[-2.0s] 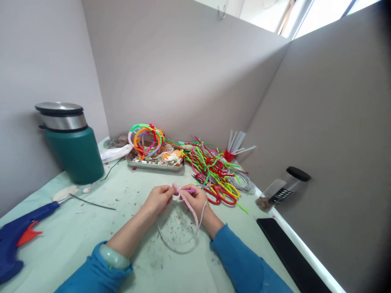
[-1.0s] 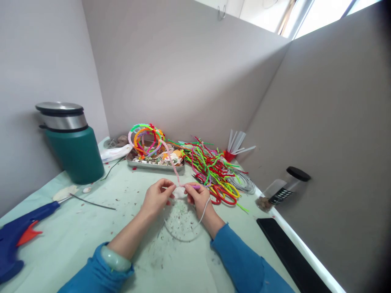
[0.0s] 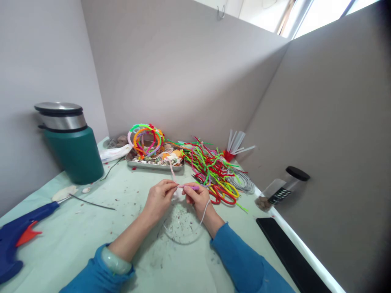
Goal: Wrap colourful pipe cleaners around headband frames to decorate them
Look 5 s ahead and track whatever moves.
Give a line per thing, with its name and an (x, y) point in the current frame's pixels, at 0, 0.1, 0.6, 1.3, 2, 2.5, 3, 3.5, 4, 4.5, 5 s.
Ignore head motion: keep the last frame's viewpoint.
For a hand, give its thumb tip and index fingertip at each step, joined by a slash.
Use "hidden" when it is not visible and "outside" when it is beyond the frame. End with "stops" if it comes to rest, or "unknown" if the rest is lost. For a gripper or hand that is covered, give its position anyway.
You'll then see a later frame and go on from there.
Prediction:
white headband frame with purple wrapping: (185, 214) (185, 215) (184, 215) (183, 215) (183, 216) (182, 213) (181, 216) (185, 211) (183, 210) (180, 211) (176, 199)
pink pipe cleaner: (173, 173) (173, 174) (180, 191) (177, 194) (174, 199) (165, 207) (157, 177) (158, 173) (154, 185) (176, 188) (174, 183)
left hand: (176, 188)/(181, 188) (176, 187)/(180, 188) (178, 188)/(181, 189) (180, 191)/(179, 185) (176, 189)/(178, 191) (177, 185)/(176, 196) (176, 187)/(174, 194) (175, 187)/(176, 184) (175, 189)/(180, 186) (180, 188)/(183, 187) (177, 183)/(178, 185)
right hand: (186, 187)/(181, 187) (186, 187)/(181, 187) (186, 187)/(182, 187) (186, 187)/(181, 188) (184, 187)/(181, 189) (184, 188)/(181, 190) (182, 191)/(178, 192) (187, 185)/(184, 187) (185, 188)/(181, 188) (177, 196)/(175, 196) (183, 190)/(177, 190)

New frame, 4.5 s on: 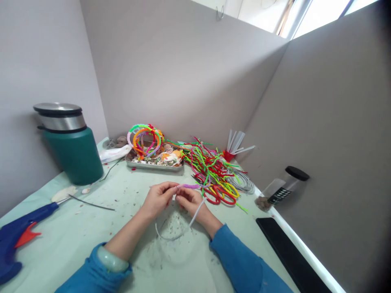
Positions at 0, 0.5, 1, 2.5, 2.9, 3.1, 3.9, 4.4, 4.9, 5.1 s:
white headband frame with purple wrapping: (180, 212) (175, 199) (176, 200) (176, 209) (175, 228) (175, 232) (179, 227) (181, 221) (180, 210) (180, 208)
pink pipe cleaner: (176, 188) (174, 183) (173, 184) (156, 183) (170, 192) (173, 182) (187, 184) (186, 181) (190, 187) (190, 190)
left hand: (180, 188)/(182, 188) (177, 184)/(177, 185) (174, 184)/(174, 184) (176, 187)/(177, 194) (185, 203)/(178, 211) (184, 204)/(181, 211) (184, 199)/(186, 204) (185, 196)/(189, 195) (177, 183)/(178, 187) (176, 183)/(176, 190)
right hand: (177, 197)/(175, 196) (183, 191)/(177, 190) (178, 197)/(172, 193) (184, 190)/(180, 187) (178, 199)/(176, 195) (180, 195)/(181, 196) (186, 188)/(187, 191) (185, 190)/(186, 194) (183, 190)/(182, 190) (181, 192)/(177, 191)

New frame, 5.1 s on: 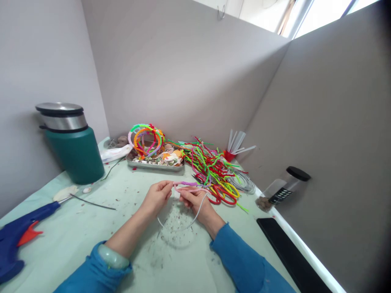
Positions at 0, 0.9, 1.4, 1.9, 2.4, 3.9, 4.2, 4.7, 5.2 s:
white headband frame with purple wrapping: (181, 208) (178, 210) (175, 227) (176, 227) (176, 227) (179, 205) (182, 208) (180, 208) (176, 206)
pink pipe cleaner: (191, 190) (180, 197) (176, 215) (189, 183) (194, 181) (187, 187) (180, 186) (176, 182) (170, 176)
left hand: (177, 183)/(176, 189) (175, 188)/(176, 195) (183, 204)/(172, 212) (183, 202)/(179, 206) (183, 199)/(186, 203) (178, 185)/(176, 193) (176, 187)/(178, 191) (175, 186)/(176, 192) (176, 183)/(176, 190)
right hand: (182, 191)/(178, 190) (184, 188)/(182, 188) (180, 204)/(176, 195) (181, 195)/(180, 196) (185, 190)/(187, 195) (183, 189)/(181, 192) (184, 189)/(177, 195) (181, 192)/(177, 189) (186, 188)/(182, 186)

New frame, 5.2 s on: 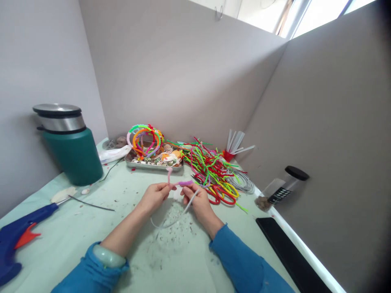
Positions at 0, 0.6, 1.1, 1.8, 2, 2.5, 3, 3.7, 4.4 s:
white headband frame with purple wrapping: (175, 207) (138, 169) (141, 173) (146, 173) (165, 202) (174, 227) (174, 226) (173, 226) hidden
pink pipe cleaner: (169, 177) (114, 154) (119, 154) (124, 151) (163, 170) (188, 180) (183, 195) (182, 190) hidden
left hand: (175, 183)/(175, 190) (141, 166)/(146, 165) (144, 168)/(149, 167) (149, 167)/(153, 167) (169, 181)/(171, 186) (181, 200)/(176, 211) (180, 199)/(182, 195) (180, 201)/(179, 202) (80, 113)/(63, 92)
right hand: (185, 188)/(181, 187) (157, 241)/(145, 243) (204, 198)/(196, 191) (211, 194)/(205, 191) (205, 190)/(201, 187) (179, 190)/(181, 197) (182, 187)/(184, 195) (180, 190)/(184, 199) (57, 163)/(86, 129)

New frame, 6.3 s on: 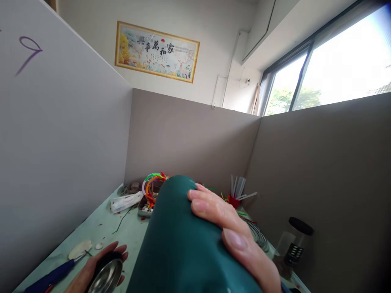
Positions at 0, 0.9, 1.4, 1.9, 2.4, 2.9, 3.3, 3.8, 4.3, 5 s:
white headband frame with purple wrapping: hidden hidden hidden (171, 286) (171, 286) (171, 286) outside (198, 290) (187, 263) (173, 241)
pink pipe cleaner: hidden hidden hidden hidden hidden hidden (191, 248) (196, 236) (185, 241) (195, 245)
teal thermos: (183, 240) (201, 220) (169, 222) (123, 193) (104, 201) stops
steel and black thermos lid: hidden hidden hidden hidden (97, 168) (112, 170) (107, 171) stops
right hand: (206, 269)/(199, 227) (232, 268)/(230, 200) (200, 241)/(185, 200) (113, 211)/(137, 176) (91, 208)/(116, 183) (152, 225)/(153, 205) (193, 262)/(195, 265) (195, 253)/(197, 258) (191, 239)/(185, 245) (190, 248)/(187, 250)

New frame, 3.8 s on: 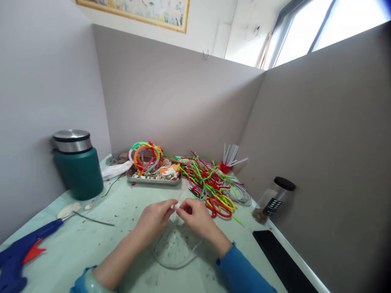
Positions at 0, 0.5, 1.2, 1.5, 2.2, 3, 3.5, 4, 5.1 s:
white headband frame with purple wrapping: (177, 238) (166, 218) (154, 201) (163, 208) (176, 228) (170, 242) (170, 247) (172, 256) (169, 225)
pink pipe cleaner: (181, 196) (169, 200) (180, 203) (181, 205) (177, 204) (173, 207) (178, 204) (179, 201) (173, 202)
left hand: (173, 210)/(178, 205) (171, 201)/(174, 202) (169, 204)/(168, 208) (170, 203)/(168, 211) (168, 210)/(172, 214) (179, 220)/(173, 230) (175, 222)/(172, 231) (178, 220)/(175, 231) (172, 203)/(173, 207)
right hand: (178, 210)/(181, 214) (175, 198)/(170, 204) (174, 206)/(172, 207) (173, 207)/(170, 211) (172, 210)/(169, 209) (174, 208)/(171, 208) (175, 209)/(174, 212) (176, 207)/(177, 212) (177, 204)/(179, 210)

